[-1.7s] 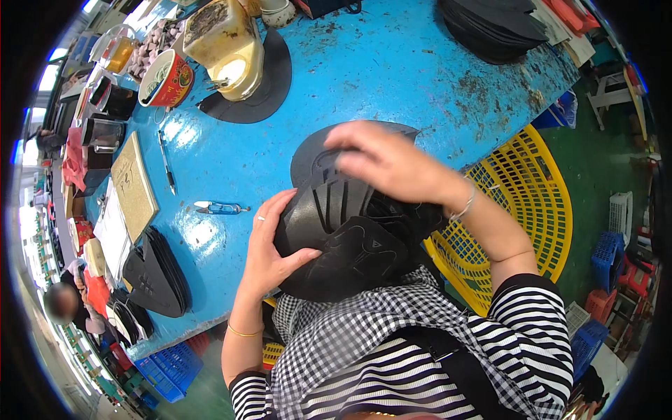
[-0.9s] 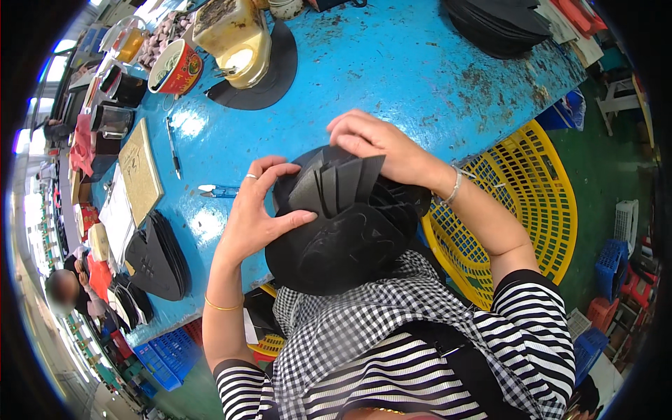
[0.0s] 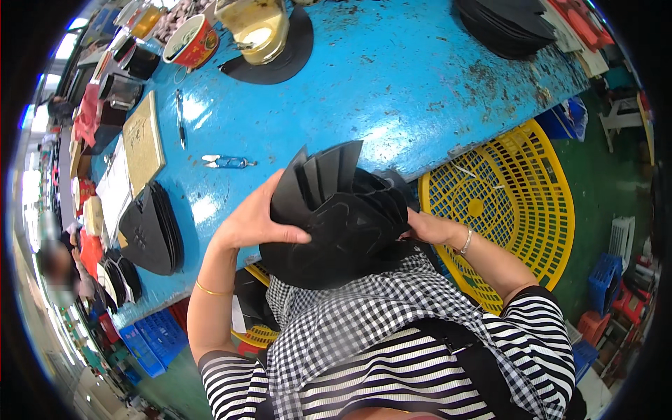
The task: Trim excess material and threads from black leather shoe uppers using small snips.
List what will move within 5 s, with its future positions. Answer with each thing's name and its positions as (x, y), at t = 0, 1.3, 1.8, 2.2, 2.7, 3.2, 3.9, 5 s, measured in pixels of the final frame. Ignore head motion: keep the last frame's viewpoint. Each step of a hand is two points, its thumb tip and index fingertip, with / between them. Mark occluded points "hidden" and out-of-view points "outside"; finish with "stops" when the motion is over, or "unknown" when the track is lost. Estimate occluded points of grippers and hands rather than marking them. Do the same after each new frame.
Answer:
stack of glossy black shoe uppers: (334, 220) (252, 177) (263, 176) (263, 158) (268, 148) (299, 139) (254, 164) (254, 164)
stack of matte black shoe uppers: (150, 229) (150, 229) (150, 229) (150, 229) (150, 229) (150, 229) (150, 229) (194, 244)
left hand: (305, 238)/(293, 168) (261, 232)/(203, 203) (264, 218)/(201, 185) (246, 201)/(222, 187) (260, 200)/(244, 185) (267, 144)/(209, 128) (147, 275)/(141, 271) (189, 272)/(187, 254)
right hand: (390, 208)/(377, 202) (312, 208)/(298, 147) (340, 120)/(335, 108) (315, 199)/(315, 168) (326, 196)/(321, 166) (331, 129)/(370, 81) (196, 252)/(175, 231) (224, 251)/(188, 206)

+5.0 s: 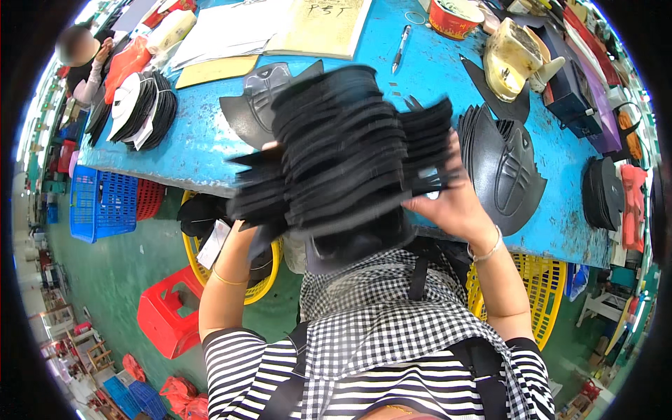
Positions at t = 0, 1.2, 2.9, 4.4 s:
stack of matte black shoe uppers: (338, 157) (260, 101) (515, 165) (506, 158)
left hand: (275, 177)/(285, 157) (229, 115)/(232, 108) (501, 146)/(487, 144) outside
right hand: (396, 198)/(414, 128) (295, 89)/(307, 79) (547, 172)/(559, 157) unknown

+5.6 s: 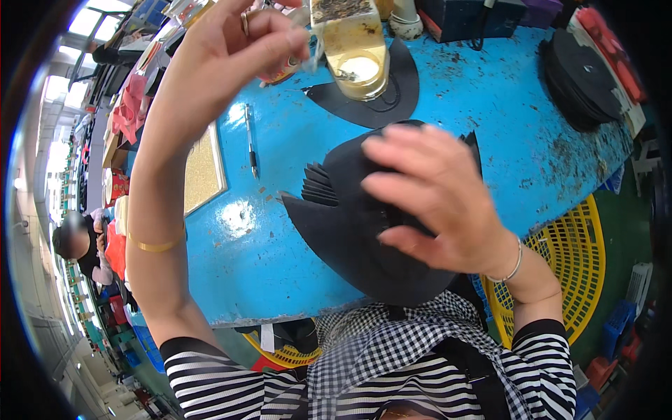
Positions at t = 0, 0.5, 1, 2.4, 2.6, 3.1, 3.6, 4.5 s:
stack of glossy black shoe uppers: (320, 187) (320, 187) (320, 187) (411, 191) (416, 206) (415, 203) (370, 182) (296, 354)
stack of matte black shoe uppers: (373, 215) (373, 215) (373, 215) (409, 235) (410, 257) (410, 250) (397, 232) (319, 344)
white rubber band: (299, 44) (384, 247) (283, 303) (366, 239) (427, 215) (420, 224) (416, 230) (347, 331)
left hand: (296, 37)/(298, 9) (337, 231)/(396, 221) (162, 207)/(211, 74) (404, 177)/(396, 160) (412, 231)/(416, 180) (401, 187)/(391, 164) (290, 228)/(327, 215) (357, 360)/(349, 332)
right hand: (386, 240)/(376, 177) (394, 332)/(405, 329) (344, 338)/(329, 317) (456, 297)/(413, 289) (523, 250)/(493, 258) (487, 238)/(475, 247) (503, 212)/(476, 207) (366, 361)/(351, 301)

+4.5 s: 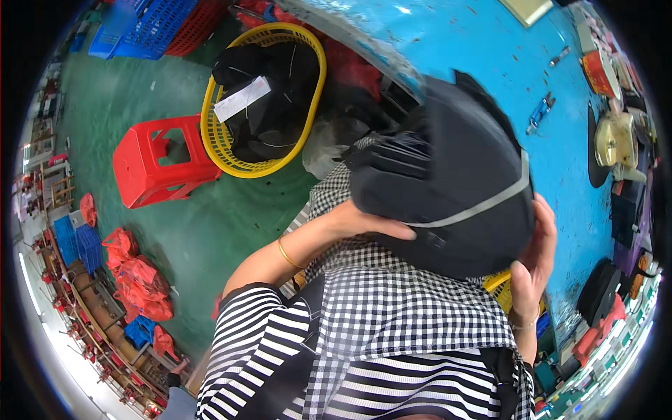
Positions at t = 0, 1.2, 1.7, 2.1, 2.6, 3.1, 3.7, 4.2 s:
tall stack of black shoe uppers: (598, 292) (598, 292) (598, 292) (598, 292) (606, 278) (614, 270) (593, 262) (585, 212)
left hand: (408, 242)/(423, 203) (396, 110)/(391, 93) (379, 111)/(381, 96) (377, 107)/(375, 92) (366, 102)/(366, 93) (366, 108)/(373, 98) (514, 274)/(547, 226) (576, 165)/(568, 107)
right hand: (512, 265)/(532, 200) (480, 121)/(474, 112) (588, 313)/(576, 302) (593, 313)/(570, 301) (603, 292)/(593, 285) (611, 281)/(606, 272) (585, 284)/(576, 267) (514, 266)/(513, 227)

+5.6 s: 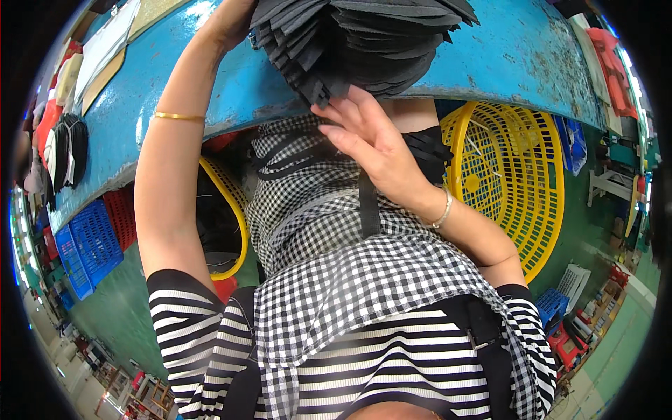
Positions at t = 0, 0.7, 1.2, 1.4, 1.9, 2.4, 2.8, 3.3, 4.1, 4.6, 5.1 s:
blue thread snips: hidden (234, 17) (342, 165) (374, 149) (390, 148) (375, 111) (495, 109) (580, 110) (436, 112) (581, 103) (335, 194)
long black fabric tape: (294, 160) (306, 153) (287, 164) (318, 157) (295, 143) (279, 154) (246, 82) (300, 51) (303, 181) (286, 123) (312, 231)
left hand: outside (226, 34)/(223, 45) (329, 190)/(330, 195) (304, 157)/(306, 146) (211, 143)/(223, 145) (206, 157)/(219, 143) unknown
right hand: (334, 130)/(330, 88) (359, 153)/(349, 147) (331, 186)/(303, 164) (364, 135)/(339, 151) (372, 149)/(356, 159) (307, 143)/(250, 126) (458, 112)/(447, 124) (576, 108)/(559, 111) (373, 130)/(333, 133) (576, 80)/(567, 97) (309, 233)/(290, 225)

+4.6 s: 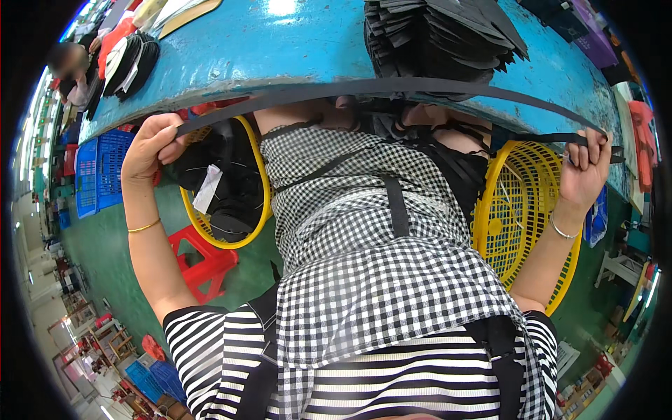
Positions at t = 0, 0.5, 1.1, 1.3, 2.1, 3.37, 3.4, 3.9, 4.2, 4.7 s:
tall stack of black shoe uppers: (441, 40) (441, 40) (441, 40) (441, 40) (468, 40) stops
blue thread snips: (611, 153) (399, 178) (506, 166) (518, 138) (543, 42) (558, 41) (551, 45) (511, 58) (498, 44) (488, 27)
long black fabric tape: (388, 85) (368, 200) (352, 87) (332, 63) (439, 6) (476, 17) stops
left hand: (176, 124)/(179, 142) (339, 198)/(347, 197) (235, 44)/(243, 50) outside (422, 4)/(416, 5) (476, 29)/(472, 27) (475, 30)/(471, 28) (468, 25)/(459, 10) (471, 11)/(466, 2) (466, 10)/(466, 6)
right hand: (609, 134)/(600, 147) (372, 192)/(352, 183) (478, 160)/(473, 169) (441, 178)/(438, 170) (531, 30)/(512, 21) (543, 43)/(538, 41) (539, 48)/(537, 47) (514, 69)/(521, 62) (504, 51)/(511, 42) (499, 27)/(506, 26)

